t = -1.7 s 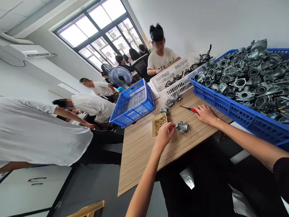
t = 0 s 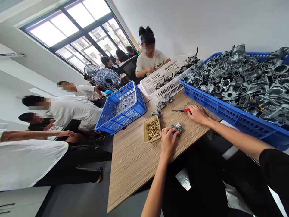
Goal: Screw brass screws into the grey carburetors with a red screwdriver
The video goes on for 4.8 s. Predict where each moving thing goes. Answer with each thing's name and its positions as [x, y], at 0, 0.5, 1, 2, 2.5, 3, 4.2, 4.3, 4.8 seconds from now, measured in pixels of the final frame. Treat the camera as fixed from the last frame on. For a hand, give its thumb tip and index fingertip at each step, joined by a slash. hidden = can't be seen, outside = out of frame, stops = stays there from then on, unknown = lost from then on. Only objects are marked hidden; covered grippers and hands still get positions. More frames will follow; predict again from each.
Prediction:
red screwdriver: [184, 110] [186, 107] [181, 112] [180, 119] [178, 122] [179, 121] stops
right hand: [188, 111]/[188, 111] [187, 108]/[187, 108] [185, 112]/[181, 111] [183, 118]/[180, 120] [184, 120]/[178, 123] [180, 123]/[181, 122] [182, 125]/[182, 121] stops

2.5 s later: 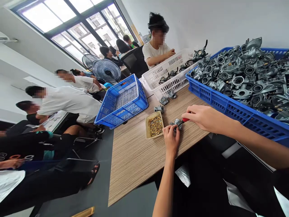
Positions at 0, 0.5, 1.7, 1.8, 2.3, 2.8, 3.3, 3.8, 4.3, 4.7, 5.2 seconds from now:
right hand: [193, 117]/[185, 121] [187, 121]/[189, 120] [189, 123]/[189, 119] [189, 122]/[190, 119] [190, 122]/[189, 119] [188, 121]/[188, 117] [185, 119]/[188, 118] [184, 117]/[186, 116] stops

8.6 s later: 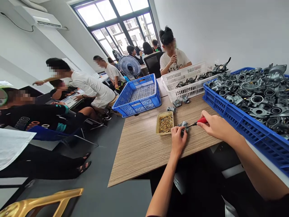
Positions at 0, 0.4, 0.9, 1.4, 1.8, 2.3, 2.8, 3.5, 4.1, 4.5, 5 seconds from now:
red screwdriver: [199, 122] [200, 121] [201, 123] [200, 123] [200, 120] [200, 121] [199, 122] [200, 121] [201, 120] [204, 116] [202, 117]
right hand: [199, 122]/[202, 122] [198, 122]/[204, 122] [199, 123]/[203, 123] [200, 124]/[200, 120] [200, 122]/[203, 120] [198, 121]/[204, 121] [201, 124]/[201, 121] [199, 121]/[204, 121] [198, 120]/[204, 121] [203, 116]/[207, 117] [202, 118]/[200, 115]

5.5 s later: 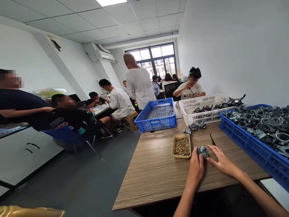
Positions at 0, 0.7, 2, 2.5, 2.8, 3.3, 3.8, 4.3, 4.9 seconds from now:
grey carburetor: hidden hidden hidden hidden hidden hidden hidden [279, 123] [273, 119]
left hand: [200, 155]/[198, 147] [199, 153]/[200, 149] [202, 155]/[204, 152] [202, 154]/[203, 152] [201, 155]/[202, 152] [200, 155]/[201, 153] [200, 155]/[200, 153] [201, 155]/[201, 154] [202, 155]/[203, 154]

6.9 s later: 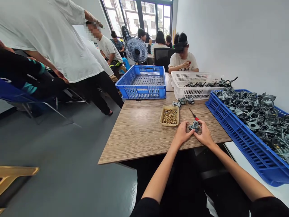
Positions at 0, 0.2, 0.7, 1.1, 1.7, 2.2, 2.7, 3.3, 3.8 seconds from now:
left hand: [194, 130]/[190, 123] [194, 130]/[189, 122] [192, 128]/[188, 120] [175, 121]/[175, 117] [164, 119]/[167, 120] [167, 119]/[167, 121] [164, 119]/[166, 121] [165, 120]/[166, 121] [174, 117]/[174, 118]
right hand: [193, 130]/[197, 120] [191, 131]/[193, 121] [196, 131]/[199, 119] [208, 123]/[206, 121] [207, 128]/[203, 123] stops

